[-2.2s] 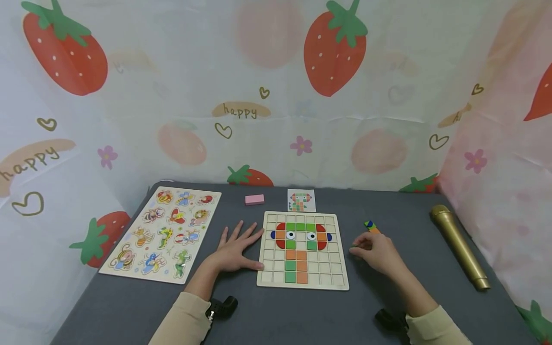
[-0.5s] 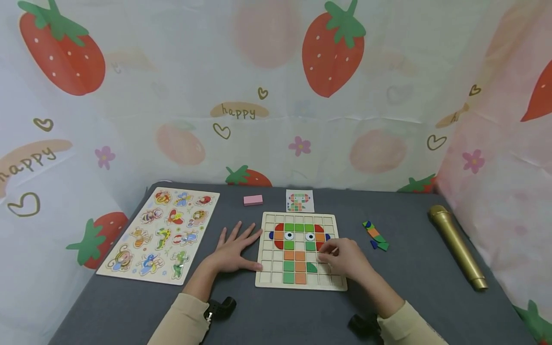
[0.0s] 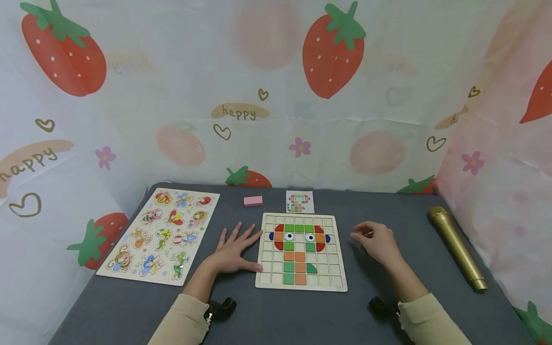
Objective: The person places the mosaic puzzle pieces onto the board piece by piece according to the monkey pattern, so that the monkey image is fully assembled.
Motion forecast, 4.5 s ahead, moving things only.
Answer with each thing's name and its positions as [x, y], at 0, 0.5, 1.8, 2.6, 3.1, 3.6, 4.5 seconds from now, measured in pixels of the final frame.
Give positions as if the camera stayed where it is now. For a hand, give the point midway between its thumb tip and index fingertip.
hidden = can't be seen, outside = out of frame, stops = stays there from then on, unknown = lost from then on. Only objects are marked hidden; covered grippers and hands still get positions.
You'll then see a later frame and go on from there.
light green square tile: [368, 225] [368, 225] [346, 230] [303, 245] [284, 259] [278, 266] [278, 266]
right hand: [345, 227] [361, 219] [340, 226] [299, 241] [281, 254] [274, 258] [279, 253]

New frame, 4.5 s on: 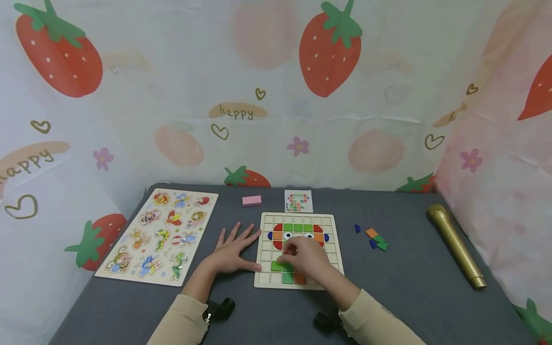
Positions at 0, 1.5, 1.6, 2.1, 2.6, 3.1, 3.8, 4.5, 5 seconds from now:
green quarter-circle tile: [383, 246] [383, 245] [382, 245] [369, 238] [347, 233] [320, 240] [285, 251] [277, 256] [277, 256]
right hand: [278, 253] [371, 241] [371, 242] [359, 236] [336, 230] [314, 237] [282, 245] [272, 249] [290, 239]

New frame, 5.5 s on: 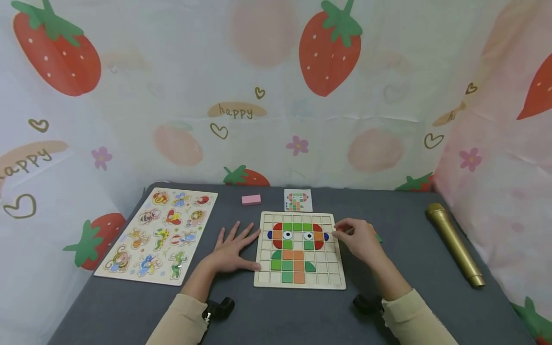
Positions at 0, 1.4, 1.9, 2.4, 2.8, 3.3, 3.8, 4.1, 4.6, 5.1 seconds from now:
orange square tile: hidden [366, 232] [356, 234] [317, 248] [283, 268] [275, 277] stops
right hand: [327, 227] [359, 228] [347, 231] [310, 241] [280, 260] [271, 268] [290, 252] [312, 242] [356, 229] [368, 232]

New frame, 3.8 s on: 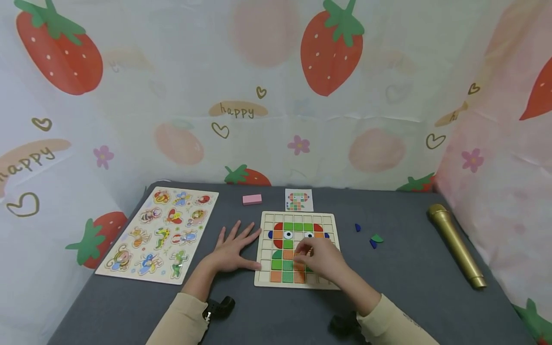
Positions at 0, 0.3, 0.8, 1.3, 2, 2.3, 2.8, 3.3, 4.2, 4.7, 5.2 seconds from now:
green quarter-circle tile: [376, 239] [376, 239] [376, 238] [377, 238] [379, 238] [377, 233] [353, 234] [331, 239] [283, 264] [264, 271] [264, 275]
right hand: [291, 252] [313, 241] [357, 229] [369, 232] [367, 236] [364, 233] [343, 232] [325, 238] [281, 258] [262, 263] [261, 267]

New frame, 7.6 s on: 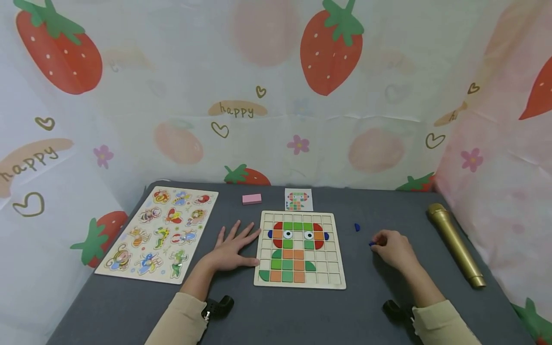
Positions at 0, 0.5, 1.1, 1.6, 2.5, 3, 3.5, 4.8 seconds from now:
blue semicircle tile: [373, 243] [362, 236] [338, 230] [311, 236] [273, 266] [264, 265] stops
right hand: [362, 241] [353, 231] [329, 227] [304, 235] [269, 257] [260, 254] [259, 252] [321, 224]

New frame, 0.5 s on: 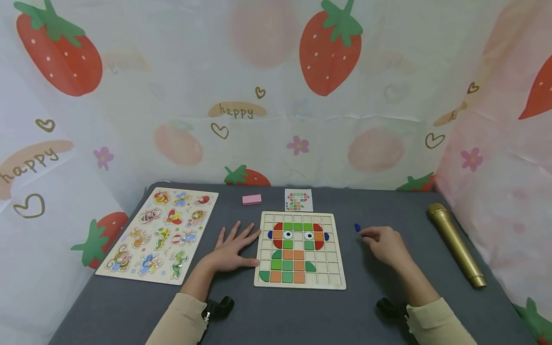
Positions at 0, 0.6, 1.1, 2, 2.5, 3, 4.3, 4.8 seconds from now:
blue semicircle tile: [362, 236] [338, 231] [311, 237] [273, 266] [264, 265] stops
right hand: [353, 231] [329, 227] [304, 235] [269, 257] [260, 255] [259, 252] [321, 224] [337, 219]

